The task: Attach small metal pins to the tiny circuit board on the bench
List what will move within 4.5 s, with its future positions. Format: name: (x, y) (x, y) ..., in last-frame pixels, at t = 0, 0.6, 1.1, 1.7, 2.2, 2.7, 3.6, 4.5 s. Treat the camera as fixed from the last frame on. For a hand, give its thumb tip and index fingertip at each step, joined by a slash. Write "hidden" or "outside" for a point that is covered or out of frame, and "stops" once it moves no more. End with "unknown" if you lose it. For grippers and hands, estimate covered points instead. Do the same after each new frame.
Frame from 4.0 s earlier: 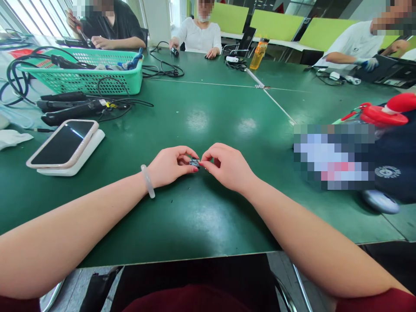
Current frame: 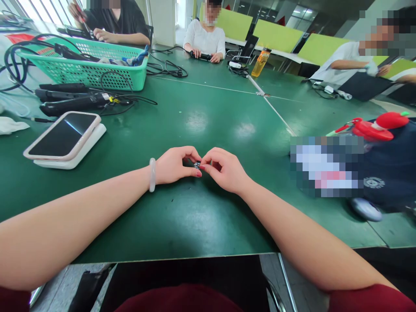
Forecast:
tiny circuit board: (197, 165) (198, 167) (195, 154) (194, 155) (196, 158) (197, 156) (196, 158) (201, 164)
left hand: (204, 174)/(199, 164) (204, 178)/(201, 167) (200, 159)/(196, 153) (202, 164)/(193, 155) (203, 167)/(195, 157) (202, 162)/(196, 157) (202, 165)/(196, 158) (203, 172)/(199, 164)
right hand: (202, 166)/(202, 169) (198, 169)/(205, 163) (202, 168)/(201, 165) (205, 159)/(204, 162) (203, 159)/(203, 161) (206, 167)/(210, 169) (213, 171)/(208, 176) (214, 163)/(212, 164)

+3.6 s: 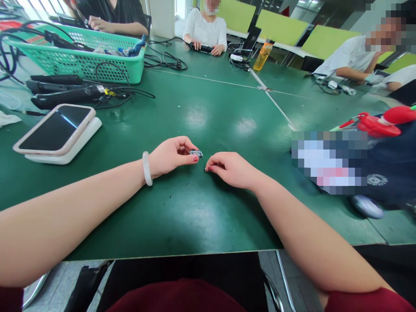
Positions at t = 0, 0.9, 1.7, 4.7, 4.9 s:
small metal pin: (205, 170) (211, 161) hidden hidden hidden
left hand: (202, 160)/(196, 153) (202, 167)/(198, 159) (204, 171)/(197, 161) (129, 123)/(125, 124) (139, 127)/(135, 130)
right hand: (213, 166)/(208, 172) (215, 158)/(212, 160) (204, 160)/(201, 164) (210, 159)/(212, 165) (210, 159)/(212, 164)

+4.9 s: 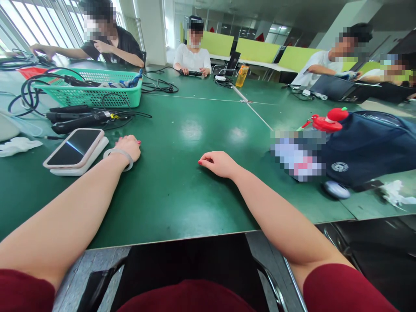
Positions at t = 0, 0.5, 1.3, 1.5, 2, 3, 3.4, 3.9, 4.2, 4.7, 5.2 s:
left hand: (141, 142)/(137, 144) (185, 156)/(183, 162) (186, 157)/(190, 160) (186, 160)/(191, 154) (192, 164)/(194, 153) (188, 163)/(192, 154) (187, 162)/(189, 157) (186, 162)/(188, 155) (187, 163)/(189, 156) (188, 166)/(186, 160) (190, 168)/(186, 162)
right hand: (199, 161)/(202, 166) (199, 166)/(198, 160) (196, 166)/(196, 167) (194, 159)/(193, 160) (191, 156)/(194, 158) (193, 163)/(192, 163) (195, 165)/(197, 168) (192, 167)/(193, 166) (193, 165)/(193, 167) (196, 162)/(196, 166) (191, 163)/(191, 166)

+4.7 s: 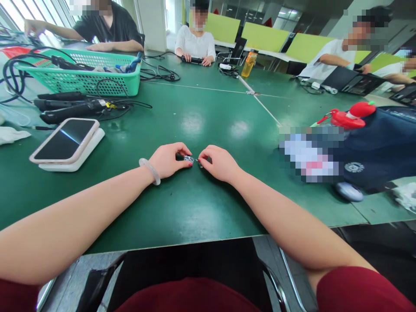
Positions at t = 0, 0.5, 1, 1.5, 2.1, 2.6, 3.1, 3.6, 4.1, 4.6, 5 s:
left hand: (192, 163)/(190, 156) (195, 166)/(190, 159) (196, 167)/(191, 159) stops
right hand: (200, 159)/(200, 163) (196, 161)/(195, 164) (196, 161)/(196, 163) (197, 158)/(197, 162) (196, 157)/(196, 161) (193, 159)/(198, 162) (192, 162)/(200, 163) (193, 157)/(201, 164) (192, 159)/(201, 163) (196, 159)/(200, 161) (197, 160)/(200, 164)

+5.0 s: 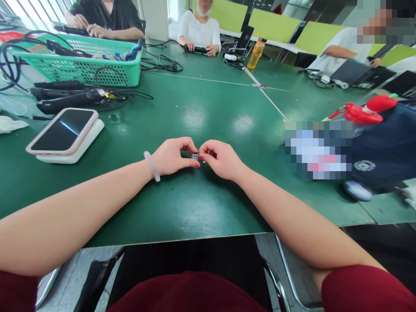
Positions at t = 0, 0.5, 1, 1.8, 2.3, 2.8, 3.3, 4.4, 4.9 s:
tiny circuit board: (195, 156) (196, 157) (196, 156) (193, 146) (192, 146) (193, 148) (194, 145) (196, 150) (194, 152)
left hand: (202, 165)/(195, 156) (202, 165)/(195, 156) (202, 166)/(196, 155) (197, 152)/(190, 145) (198, 154)/(190, 146) (201, 155)/(191, 148) (199, 149)/(190, 144) (201, 157)/(193, 149) (200, 157)/(192, 150)
right hand: (200, 155)/(203, 159) (198, 154)/(200, 157) (194, 159)/(202, 155) (196, 160)/(192, 157) (201, 152)/(200, 152) (200, 151)/(198, 151) (204, 158)/(204, 155) (208, 155)/(208, 158) (205, 160)/(202, 161)

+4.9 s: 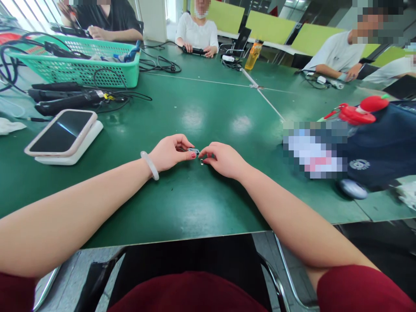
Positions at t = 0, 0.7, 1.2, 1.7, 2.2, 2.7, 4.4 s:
left hand: (199, 156)/(192, 150) (200, 164)/(192, 154) (200, 165)/(193, 155) (199, 159)/(194, 151) (194, 155)/(195, 149) (129, 127)/(133, 124) unknown
right hand: (205, 159)/(201, 160) (202, 152)/(200, 156) (201, 154)/(198, 157) (199, 157)/(199, 154) (189, 164)/(195, 162) (203, 155)/(202, 158) (204, 157)/(203, 159)

